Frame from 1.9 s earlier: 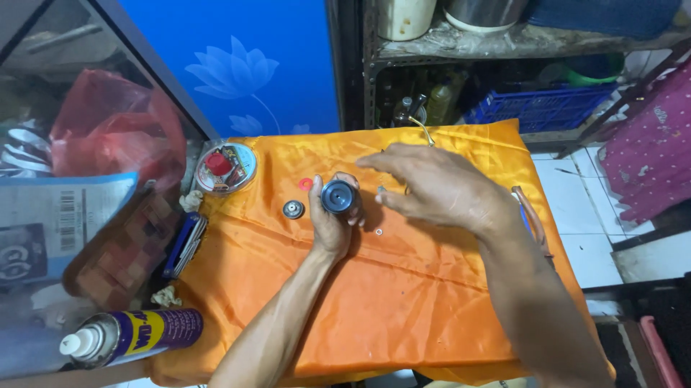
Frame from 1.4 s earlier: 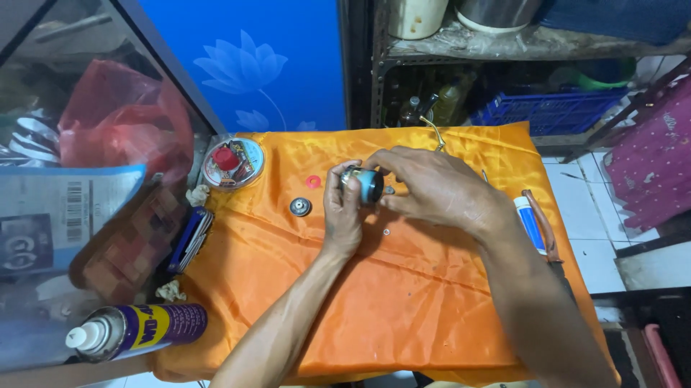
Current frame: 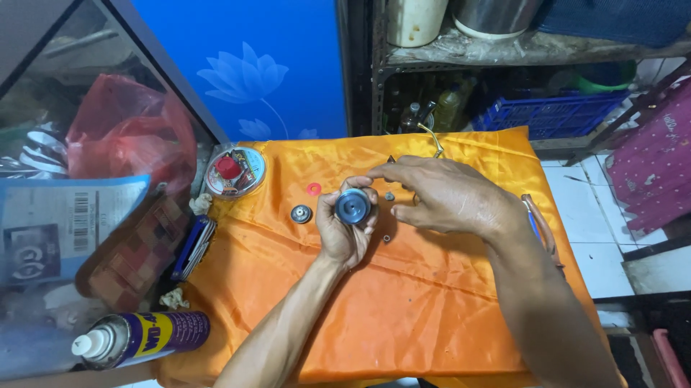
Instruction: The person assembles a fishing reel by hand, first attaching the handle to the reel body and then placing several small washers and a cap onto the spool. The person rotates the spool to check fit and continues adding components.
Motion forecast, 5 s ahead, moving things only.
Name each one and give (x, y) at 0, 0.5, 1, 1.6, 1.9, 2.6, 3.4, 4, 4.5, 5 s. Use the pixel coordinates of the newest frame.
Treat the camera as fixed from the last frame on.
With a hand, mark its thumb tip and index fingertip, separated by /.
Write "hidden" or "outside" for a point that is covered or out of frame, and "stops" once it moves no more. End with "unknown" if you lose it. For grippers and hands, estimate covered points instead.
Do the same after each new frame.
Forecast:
blue and black reel spool: (353, 207) (350, 207) (352, 206) (356, 205) (357, 208) (315, 193) (291, 189) (296, 190) (287, 187) (298, 192)
black reel body with gold handle: (434, 147) (434, 147) (434, 147) (434, 147) (434, 147) (434, 147) (434, 147) (438, 175) (456, 169) (453, 170)
left hand: (336, 192)/(368, 178) (334, 188)/(362, 185) (339, 189)/(365, 187) (342, 189)/(366, 187) (340, 190)/(361, 189) (295, 189)/(318, 175) (270, 182)/(295, 164) (272, 181)/(304, 169) (269, 182)/(293, 167) (270, 183)/(304, 174)
right hand: (397, 211)/(376, 176) (390, 216)/(367, 183) (383, 204)/(376, 183) (351, 219)/(345, 169) (358, 221)/(341, 172) (403, 177)/(407, 166) (432, 159)/(438, 126) (429, 156)/(428, 152) (464, 149)/(465, 145) (389, 142)/(383, 131)

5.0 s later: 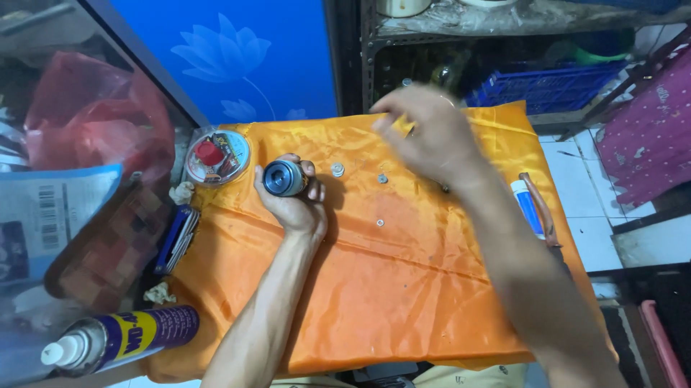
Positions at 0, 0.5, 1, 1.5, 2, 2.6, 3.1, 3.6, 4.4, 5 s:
blue and black reel spool: (284, 178) (285, 176) (279, 176) (279, 175) (282, 176) (282, 175) (284, 175) (284, 174) (284, 174) (303, 180)
left hand: (253, 169)/(290, 158) (255, 168)/(293, 157) (251, 167)/(288, 156) (251, 167)/(288, 155) (253, 167)/(289, 156) (253, 167)/(290, 156) (256, 166)/(292, 156) (256, 166)/(293, 156) (256, 166)/(293, 156) (271, 164)/(312, 159)
right hand: (381, 121)/(373, 110) (343, 180)/(342, 175) (344, 183)/(338, 176) (339, 184)/(339, 178) (342, 182)/(339, 173) (345, 179)/(338, 175) (346, 181)/(344, 174) (344, 179)/(339, 174) (365, 180)/(350, 170) (363, 182)/(362, 180)

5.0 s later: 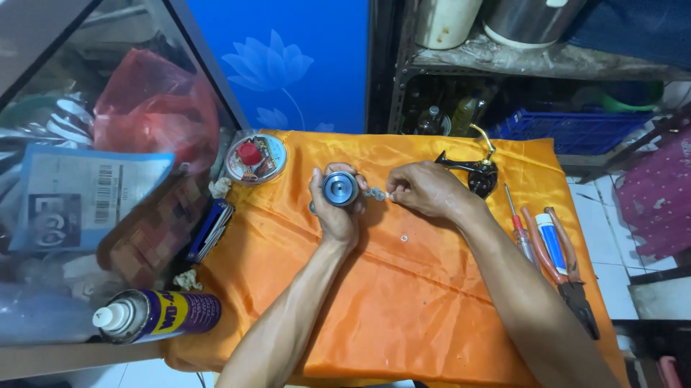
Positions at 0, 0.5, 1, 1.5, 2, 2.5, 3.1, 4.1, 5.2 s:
blue and black reel spool: (340, 189) (336, 186) (336, 186) (337, 186) (338, 186) (345, 186) (358, 189) (338, 183) (323, 181)
brown fiber washer: hidden hidden hidden (386, 196) (385, 199) (379, 170) (363, 191) (336, 183) (319, 181)
left hand: (313, 170)/(351, 170) (310, 169)/(348, 169) (311, 168)/(348, 168) (311, 169)/(349, 169) (312, 168)/(350, 169) (320, 167)/(354, 170) (337, 169)/(364, 171) (316, 168)/(349, 167) (296, 170)/(328, 165)
right hand: (394, 198)/(393, 195) (394, 196)/(389, 196) (395, 203)/(392, 199) (395, 203)/(392, 193) (386, 202)/(390, 198) (387, 175)/(379, 168) (370, 190)/(366, 185) (393, 172)/(388, 164) (380, 200)/(379, 193)

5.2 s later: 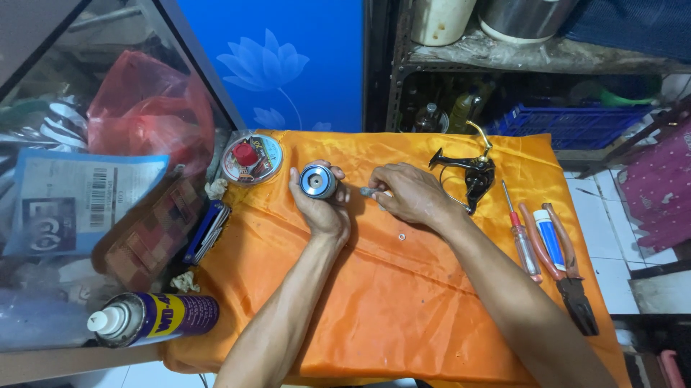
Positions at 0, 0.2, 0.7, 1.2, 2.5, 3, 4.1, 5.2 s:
blue and black reel spool: (317, 181) (318, 181) (325, 182) (320, 181) (348, 192) (334, 186) (327, 185) (335, 193)
silver metal washer: (373, 193) (373, 191) (370, 184) (376, 188) (351, 194) (334, 186) (325, 185) (333, 193)
left hand: (290, 170)/(323, 165) (291, 170)/(324, 164) (298, 168)/(331, 165) (294, 170)/(328, 164) (327, 172)/(358, 173) (307, 168)/(341, 165) (296, 171)/(333, 166) (312, 173)/(343, 172)
right hand: (375, 198)/(375, 192) (378, 194)/(372, 193) (375, 188)/(359, 177) (379, 189)/(374, 191) (359, 195)/(354, 191) (376, 172)/(367, 166) (370, 197)/(367, 195) (391, 205)/(394, 202)

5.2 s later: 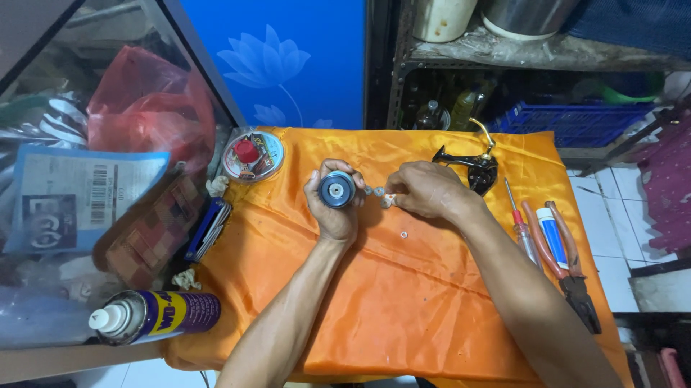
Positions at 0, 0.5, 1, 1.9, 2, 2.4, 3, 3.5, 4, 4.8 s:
blue and black reel spool: (337, 190) (336, 186) (333, 181) (330, 181) (331, 181) (339, 183) (350, 189) (326, 179) stops
brown fiber washer: (384, 205) (384, 205) (384, 205) (382, 204) (381, 205) (362, 181) (354, 191) (324, 179) stops
silver metal washer: (368, 190) (368, 190) (368, 190) (368, 190) (368, 190) (368, 190) (368, 190) (368, 190) (368, 190) (356, 176)
white fiber washer: (389, 199) (387, 181) (380, 185) (387, 196) (388, 197) stops
left hand: (314, 170)/(346, 168) (313, 168)/(346, 165) (310, 165)/(342, 162) (307, 165)/(338, 163) (307, 165)/(339, 162) (316, 165)/(346, 163) (336, 169)/(360, 169) (303, 165)/(334, 162) stops
right hand: (394, 203)/(397, 199) (392, 183)/(387, 182) (383, 184)/(376, 181) (387, 208)/(386, 204) (385, 208)/(386, 203) (372, 187)/(369, 179) (357, 193)/(356, 181) (400, 194)/(398, 189) (380, 193)/(379, 190) (363, 178)/(361, 169)

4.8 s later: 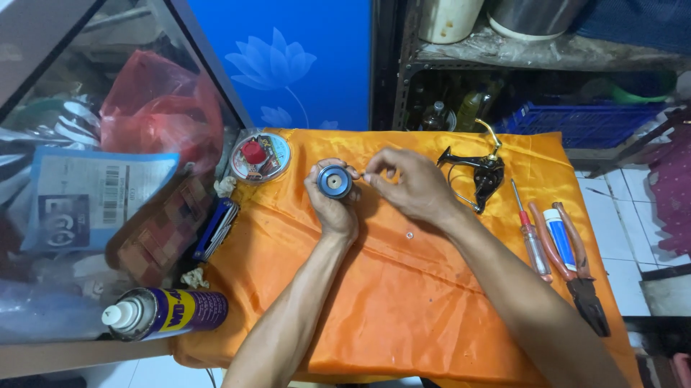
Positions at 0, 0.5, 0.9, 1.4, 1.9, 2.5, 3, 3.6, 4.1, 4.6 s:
blue and black reel spool: (335, 182) (348, 187) (344, 183) (340, 182) (341, 183) (347, 185) (357, 190) (354, 189) (349, 188) (339, 183)
silver metal washer: (362, 177) (353, 188) (343, 183) (340, 182) (340, 183) (347, 185) hidden hidden hidden hidden
white fiber washer: (397, 201) (397, 201) (397, 201) (396, 202) (394, 205) (373, 183) (362, 192) (355, 190) (349, 188) (338, 182)
left hand: (311, 165)/(340, 163) (332, 170)/(357, 167) (322, 167)/(350, 165) (318, 166)/(347, 163) (319, 165)/(348, 163) (326, 166)/(354, 165) (342, 171)/(366, 171) (336, 169)/(362, 169) (329, 169)/(356, 167) (318, 166)/(346, 164)
right hand: (369, 179)/(367, 169) (356, 189)/(353, 176) (387, 169)/(381, 163) (402, 202)/(401, 202) (398, 207)/(400, 204) (381, 185)/(379, 176) (367, 193)/(367, 184) (378, 186)/(362, 187) (378, 184)/(364, 181) (386, 194)/(385, 192)

